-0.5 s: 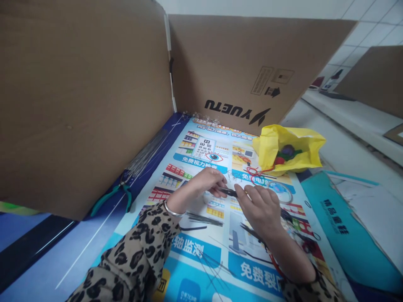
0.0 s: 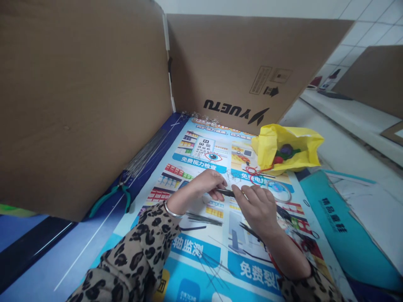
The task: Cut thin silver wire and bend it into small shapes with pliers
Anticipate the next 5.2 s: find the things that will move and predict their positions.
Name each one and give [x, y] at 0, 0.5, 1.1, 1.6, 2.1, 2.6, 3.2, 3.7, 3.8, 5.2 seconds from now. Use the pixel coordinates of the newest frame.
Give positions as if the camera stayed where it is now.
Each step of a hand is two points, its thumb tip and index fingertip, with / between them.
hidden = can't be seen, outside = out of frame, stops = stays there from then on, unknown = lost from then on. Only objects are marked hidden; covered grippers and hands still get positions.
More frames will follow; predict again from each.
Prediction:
small bent silver wire piece: [226, 184] [227, 184] [226, 183] [227, 183] [227, 185] [219, 180] [215, 182] [211, 184] [212, 184] [213, 189]
left hand: [226, 182]/[229, 187] [227, 183]/[229, 188] [226, 180]/[227, 185] [226, 179]/[229, 185] [227, 183]/[228, 190] [217, 176]/[218, 180] [212, 179]/[212, 182] [207, 184]/[205, 185] [208, 184]/[206, 185] [208, 189]/[204, 193]
right hand: [240, 198]/[232, 188] [240, 198]/[231, 189] [238, 196]/[231, 189] [233, 199]/[232, 193] [230, 201]/[230, 197] [230, 193]/[232, 189] [231, 196]/[233, 194] [237, 198]/[241, 197] [240, 199]/[243, 198] [233, 198]/[238, 197]

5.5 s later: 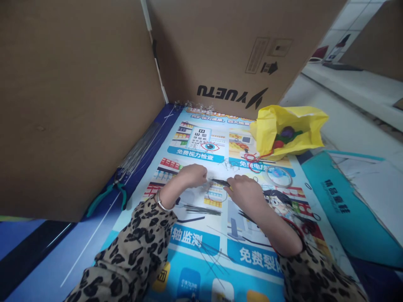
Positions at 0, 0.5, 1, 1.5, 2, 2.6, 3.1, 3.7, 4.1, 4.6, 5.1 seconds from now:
yellow-handled needle-nose pliers: [226, 185] [228, 186] [229, 185] [227, 184] [228, 185] [228, 185] [229, 186] [249, 186] [247, 188] [246, 187] [242, 187]
left hand: [204, 181]/[204, 182] [204, 181]/[204, 181] [204, 181]/[206, 180] [215, 180]/[212, 182] [215, 182]/[213, 187] [214, 183]/[211, 188] [215, 184]/[212, 187] [212, 183]/[209, 186] stops
right hand: [227, 188]/[231, 187] [228, 190]/[234, 188] [228, 189]/[233, 186] [227, 188]/[232, 186] [226, 188]/[232, 186] [226, 187]/[231, 186] [226, 188]/[231, 189] [247, 188]/[255, 191] [245, 188]/[253, 194] [244, 188]/[251, 193] [240, 188]/[247, 190]

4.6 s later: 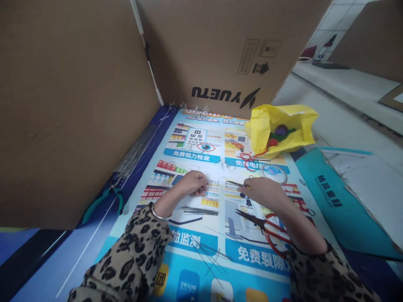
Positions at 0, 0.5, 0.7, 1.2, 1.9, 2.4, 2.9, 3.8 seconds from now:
yellow-handled needle-nose pliers: [242, 186] [238, 186] [237, 186] [238, 188] [237, 188] [239, 182] [239, 185] [237, 178]
left hand: [208, 182]/[207, 186] [207, 182]/[208, 186] [207, 183]/[207, 187] [207, 184]/[206, 188] [207, 184]/[206, 189] [208, 184]/[206, 189] [215, 185]/[219, 187] [212, 178]/[212, 184]
right hand: [240, 187]/[247, 191] [236, 187]/[243, 189] [235, 187]/[243, 189] [235, 188]/[244, 192] [234, 190]/[242, 191] [236, 184]/[245, 185] [234, 186]/[243, 188] [232, 180]/[239, 181]

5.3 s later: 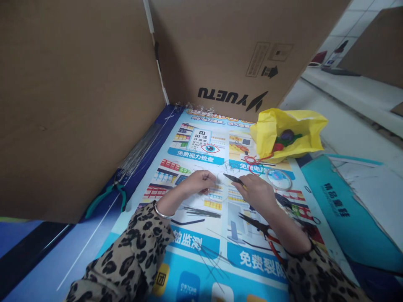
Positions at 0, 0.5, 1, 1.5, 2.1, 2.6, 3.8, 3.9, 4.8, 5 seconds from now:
yellow-handled needle-nose pliers: [239, 181] [237, 182] [239, 182] [234, 184] [232, 185] [233, 186] [231, 187] [230, 187] [231, 191] [230, 192]
left hand: [216, 185]/[215, 183] [213, 180]/[213, 183] [215, 182]/[214, 185] [213, 179]/[215, 183] [213, 182]/[215, 187] [213, 183]/[215, 188] [213, 184]/[212, 190] [213, 184]/[212, 190] [213, 189]/[213, 193] [213, 191]/[212, 196]
right hand: [235, 183]/[241, 183] [233, 185]/[238, 185] [235, 185]/[235, 182] [233, 187]/[237, 185] [231, 189]/[236, 185] [231, 188]/[236, 186] [231, 190]/[236, 188] [230, 190]/[236, 189] [231, 194]/[236, 192] [231, 195]/[236, 193]

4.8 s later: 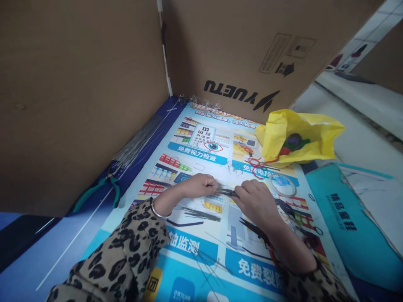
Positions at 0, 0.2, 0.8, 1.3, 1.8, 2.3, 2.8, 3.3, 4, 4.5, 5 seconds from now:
yellow-handled needle-nose pliers: [233, 194] [232, 195] [231, 198] [230, 201] [231, 202] [234, 195] [240, 191] [241, 191] [236, 193] [241, 193] [243, 191]
left hand: [215, 190]/[214, 195] [215, 193]/[214, 198] [211, 199]/[213, 202] [212, 201]/[214, 204] [210, 200]/[214, 203] [215, 191]/[214, 196] [213, 191]/[213, 195] [215, 187]/[214, 191] [219, 180]/[220, 184] stops
right hand: [233, 197]/[239, 195] [233, 198]/[238, 197] [236, 197]/[238, 199] [236, 200]/[237, 201] [236, 200]/[236, 202] [234, 196]/[239, 196] [238, 193]/[241, 192] [238, 192]/[242, 191] [226, 201]/[234, 195] [230, 197]/[236, 192] [231, 198]/[238, 190]

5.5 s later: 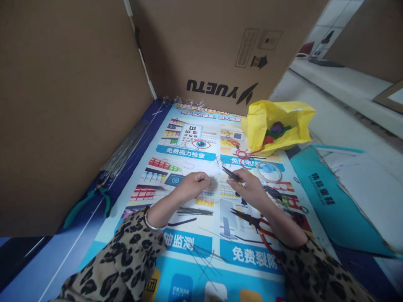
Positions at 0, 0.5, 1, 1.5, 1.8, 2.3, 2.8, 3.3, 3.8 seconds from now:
yellow-handled needle-nose pliers: [235, 177] [234, 185] [234, 185] [229, 183] [224, 186] [223, 186] [226, 187] [229, 188] [230, 188]
left hand: [209, 182]/[208, 187] [210, 185]/[209, 188] [205, 181]/[209, 181] [216, 182]/[212, 179] [214, 181]/[207, 183] [208, 183]/[207, 183] [209, 185]/[209, 181] [212, 186]/[214, 184] [214, 189]/[216, 186]
right hand: [229, 180]/[231, 179] [230, 188]/[230, 186] [230, 187]/[234, 187] [230, 185]/[233, 185] [225, 187]/[230, 189] [228, 188]/[230, 190] [225, 189]/[229, 188] [226, 191]/[229, 191] [227, 192]/[231, 194]

